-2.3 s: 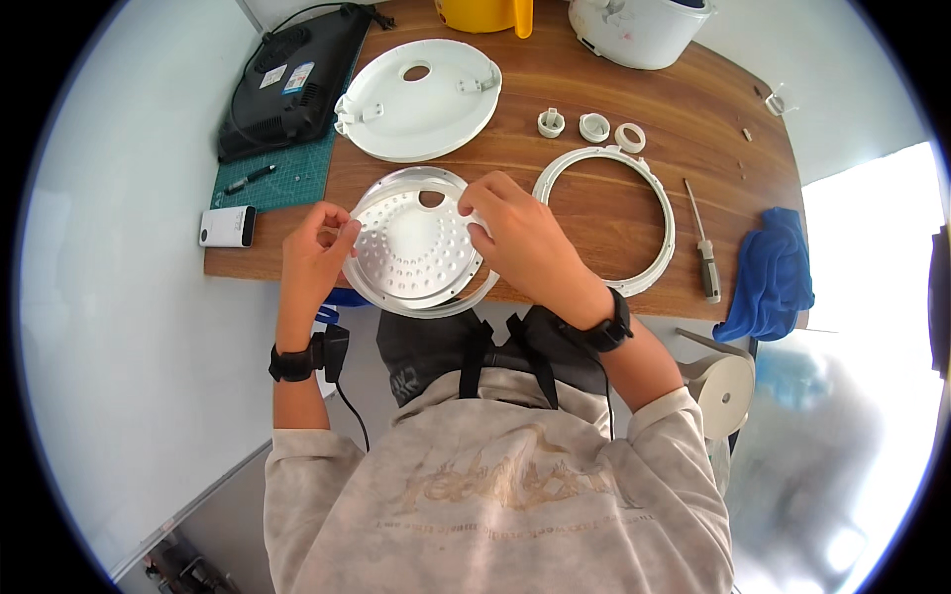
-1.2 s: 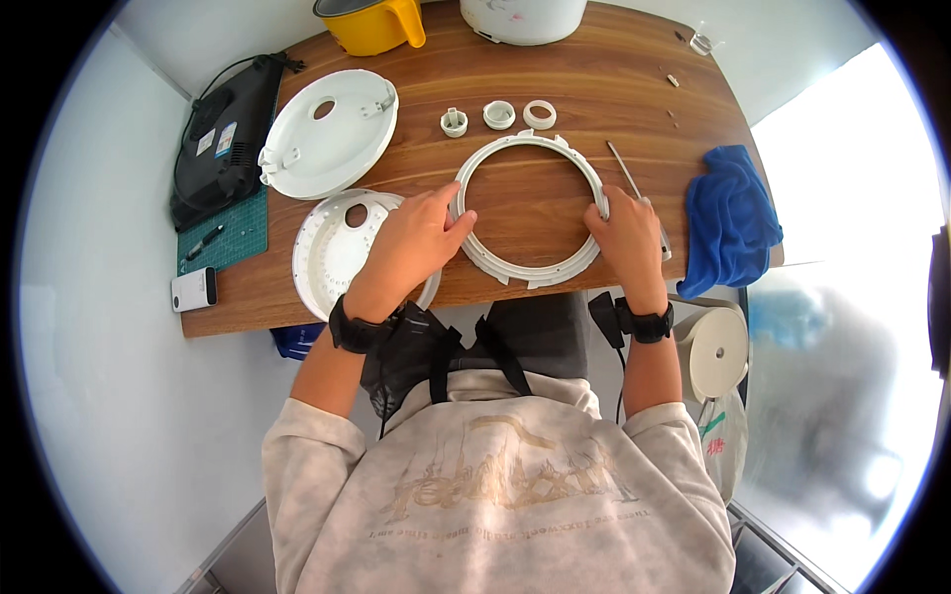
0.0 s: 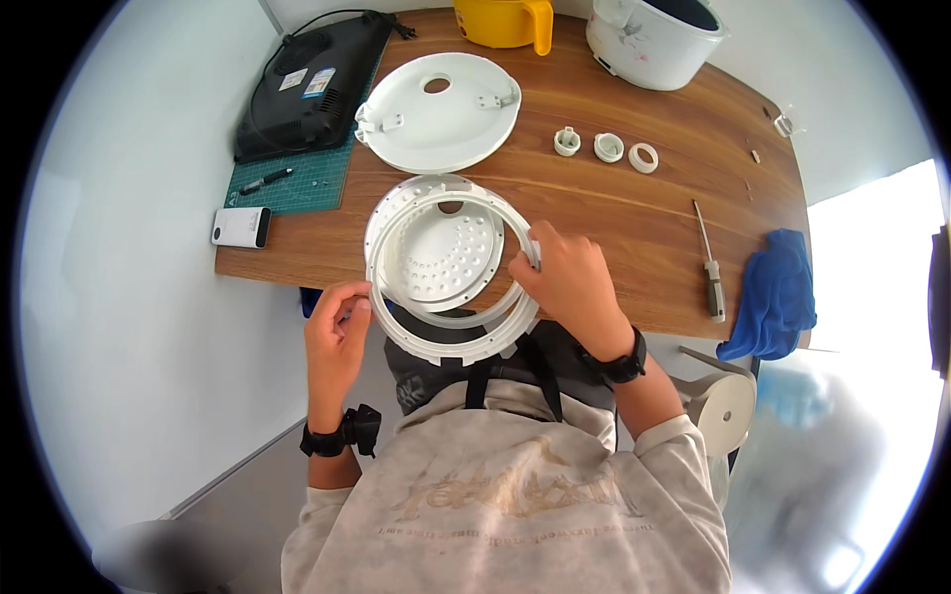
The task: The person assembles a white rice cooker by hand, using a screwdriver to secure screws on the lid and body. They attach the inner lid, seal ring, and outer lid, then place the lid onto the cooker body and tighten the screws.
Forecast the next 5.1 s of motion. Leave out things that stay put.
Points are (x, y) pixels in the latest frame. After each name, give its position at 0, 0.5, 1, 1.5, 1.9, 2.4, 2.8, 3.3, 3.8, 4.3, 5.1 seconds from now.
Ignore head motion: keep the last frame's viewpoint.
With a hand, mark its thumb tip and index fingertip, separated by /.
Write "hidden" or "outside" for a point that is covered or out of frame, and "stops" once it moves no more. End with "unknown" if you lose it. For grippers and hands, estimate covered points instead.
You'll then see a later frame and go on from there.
perforated metal inner lid: (437, 245) (437, 245) (437, 245) (346, 268) (337, 275) (335, 265) (332, 246) (343, 233) (346, 227) stops
translucent seal ring: (450, 257) (450, 257) (450, 257) (378, 270) (366, 274) (359, 267) (356, 250) (360, 240) (361, 234) stops
large white plastic ring frame: (453, 275) (436, 254) (402, 266) (361, 271) (354, 278) (350, 273) (347, 252) (354, 242) (352, 234) stops
left hand: (365, 305)/(369, 287) (372, 296)/(368, 275) (343, 314)/(327, 295) (316, 319)/(321, 304) (311, 323)/(322, 307) (303, 314)/(309, 293) (298, 288)/(305, 278) (303, 272)/(313, 261) (300, 257)/(300, 252) (302, 253)/(297, 248) (329, 211)/(323, 197)
right hand: (526, 254)/(544, 257) (494, 243)/(516, 226) (457, 255)/(464, 221) (406, 235)/(403, 209) (392, 237)/(389, 213) (394, 247)/(392, 210) (399, 238)/(403, 193) (417, 244)/(411, 202) (457, 270)/(446, 228) (487, 280)/(475, 238) (684, 273)/(692, 246)

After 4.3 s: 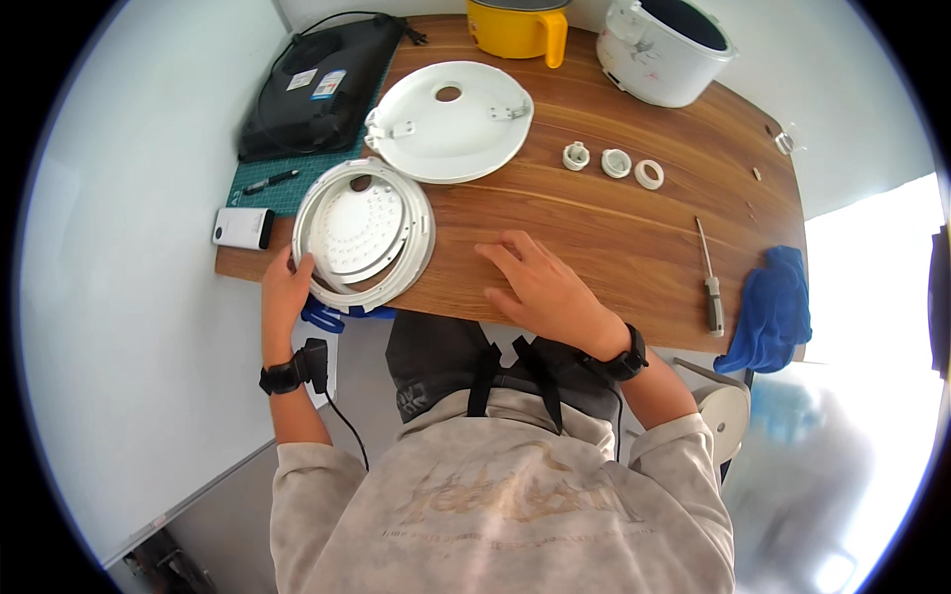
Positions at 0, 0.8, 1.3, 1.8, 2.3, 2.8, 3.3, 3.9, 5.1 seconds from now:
white outer lid: (450, 122) (450, 122) (450, 122) (450, 122) (450, 122) (450, 122) (450, 122) (449, 119) (587, 231)
small white valve with stem: (575, 156) (575, 156) (575, 156) (570, 159) (536, 198) (331, 219) (342, 227) stops
small white round cap: (615, 163) (615, 163) (615, 163) (615, 163) (608, 162) (385, 205) (377, 216) (368, 229) (368, 229)
small white ring: (649, 174) (649, 174) (649, 174) (644, 167) (614, 167) hidden hidden hidden hidden
left hand: (308, 255)/(302, 250) (339, 215)/(333, 200) (576, 169)/(570, 131) (569, 171)/(569, 145) (537, 209)/(536, 185) (343, 231)/(334, 200) (347, 239)/(342, 207) (484, 183)/(494, 152) (529, 301)/(553, 302)
right hand: (496, 292)/(486, 250) (687, 291)/(695, 265) (656, 225)/(663, 197) (630, 174)/(635, 155) (599, 170)/(604, 142) (396, 221)/(379, 185) (377, 243)/(357, 202) (652, 259)/(677, 219) (720, 306)/(715, 287)

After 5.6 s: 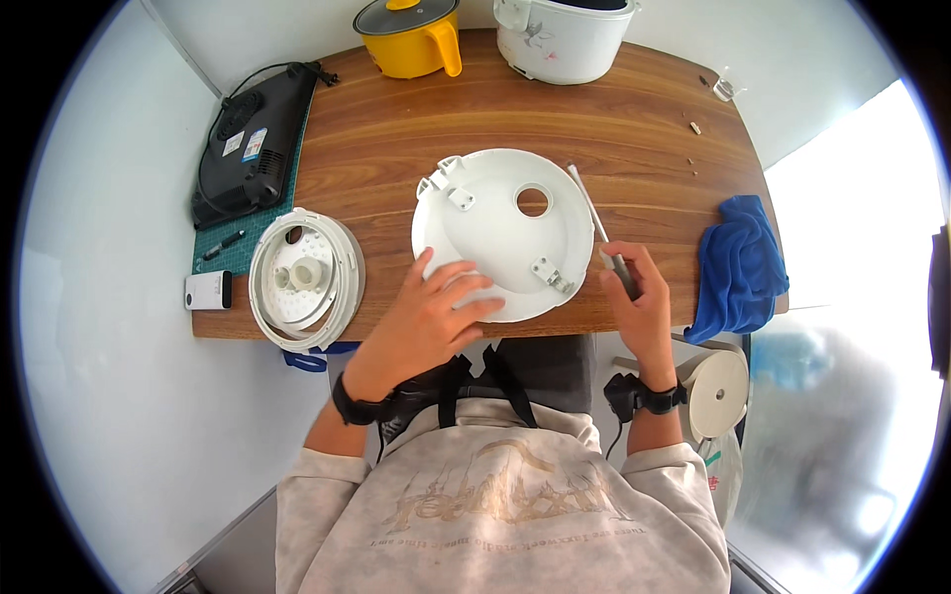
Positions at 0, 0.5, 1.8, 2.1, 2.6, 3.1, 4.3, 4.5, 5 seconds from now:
white outer lid: (502, 233) (506, 233) (536, 254) (537, 253) (538, 252) (538, 252) (540, 261) stops
gray-handled screwdriver: (606, 244) (614, 253) (576, 227) (559, 216) (547, 220) (521, 208) (533, 189) (526, 190) (541, 197)
left hand: (470, 326)/(489, 301) (437, 190)/(417, 168) (484, 208)/(503, 176) (484, 204)/(504, 177) (487, 198)/(504, 177) (490, 206)/(501, 180) (493, 194)/(505, 185) stops
right hand: (607, 272)/(607, 251) (621, 286)/(621, 256) (596, 231)/(612, 210) (578, 206)/(596, 201) (564, 205)/(578, 206) (520, 202)/(555, 193) (543, 170)/(570, 153) (538, 176)/(556, 154) (569, 192)/(573, 169)

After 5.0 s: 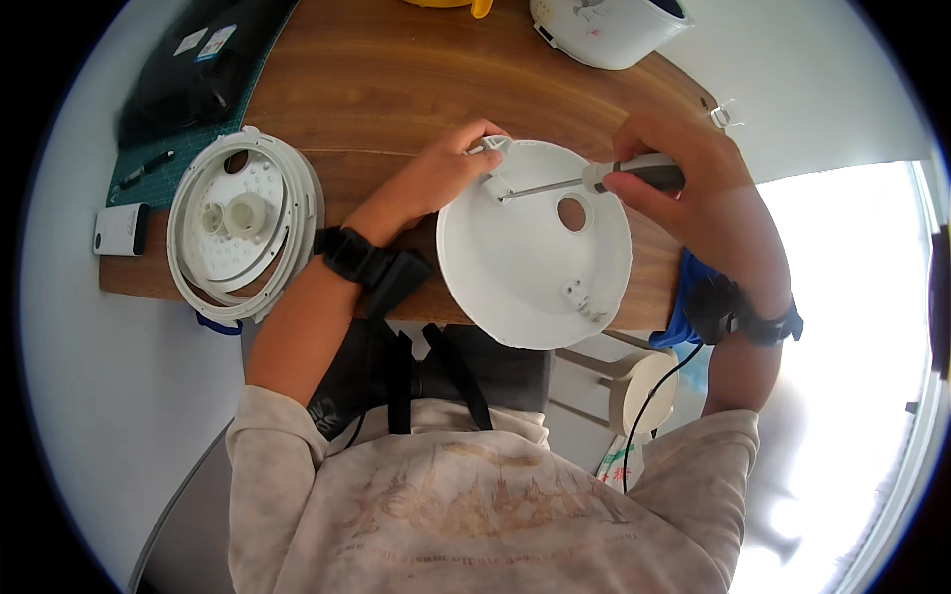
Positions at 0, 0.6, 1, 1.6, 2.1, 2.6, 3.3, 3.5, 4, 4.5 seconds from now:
white outer lid: (533, 244) (530, 242) (531, 241) (549, 222) (346, 117) (214, 131) (293, 79) (293, 81) (281, 79) (277, 81)
gray-handled screwdriver: (593, 178) (665, 246) (640, 240) stops
left hand: (500, 157)/(509, 149) (488, 140)/(504, 153) (481, 131)/(498, 152) (460, 105)/(485, 111) (182, 109)/(212, 81) (127, 181)/(144, 165) (202, 103)/(218, 95) (203, 106)/(218, 97) (212, 95)/(203, 86) (210, 104)/(195, 88)
right hand: (621, 183)/(635, 160) (674, 264)/(686, 270) (641, 263)/(655, 259) (637, 263)/(651, 256) (638, 264)/(650, 254) (641, 263)/(652, 254) (638, 265)/(649, 255) stops

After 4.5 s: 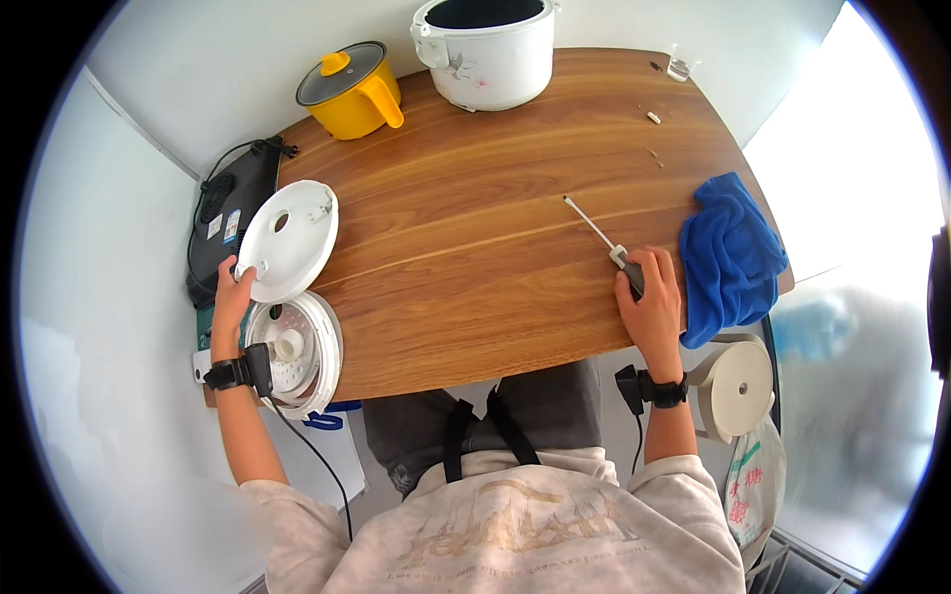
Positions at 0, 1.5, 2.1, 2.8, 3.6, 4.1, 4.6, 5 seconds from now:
white rice cooker body: (484, 50) (474, 61) (448, 225) (476, 269) (482, 254) (478, 218) stops
left hand: (251, 268)/(236, 257) (471, 97)/(464, 66) (391, 330)/(408, 326) (410, 374)/(420, 381) (408, 354)/(418, 355) (377, 294)/(399, 292) (352, 280)/(372, 227) (332, 172)/(359, 151)
right hand: (624, 275)/(630, 261) (617, 280)/(622, 265) (624, 274)/(630, 258) (627, 273)/(631, 259) (627, 273)/(633, 258) (622, 272)/(629, 257) (623, 273)/(632, 259) (623, 270)/(626, 241)

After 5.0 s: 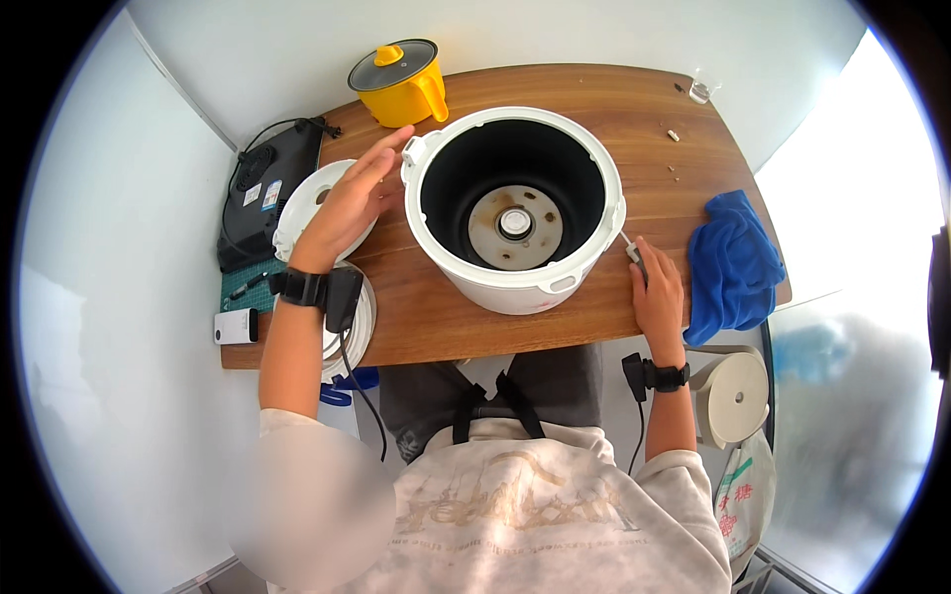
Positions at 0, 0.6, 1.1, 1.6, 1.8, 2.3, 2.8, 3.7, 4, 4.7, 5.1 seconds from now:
gray-handled screwdriver: (632, 249) (635, 269) (685, 188) (661, 210) (645, 149) (628, 246) (586, 287) (583, 281) (582, 281) (587, 276) (596, 271)
white rice cooker body: (514, 208) (523, 217) (551, 193) (537, 192) (509, 173) (486, 154) stops
left hand: (390, 150)/(412, 137) (406, 190)/(424, 185) (451, 258)/(455, 218) (452, 240)/(475, 211) (486, 246)/(487, 208) (536, 205)/(510, 170) (533, 207)/(483, 195) (533, 206)/(485, 193) (532, 205)/(482, 194) (534, 205)/(495, 179) (540, 198)/(526, 143)
right hand: (635, 267)/(640, 241) (605, 281)/(619, 249) (666, 186)/(659, 179) (641, 206)/(645, 201) (618, 145)/(630, 144) (628, 262)/(627, 235) (603, 298)/(584, 278) (593, 295)/(581, 271) (593, 295)/(583, 267) (594, 284)/(589, 265) (599, 276)/(593, 266)

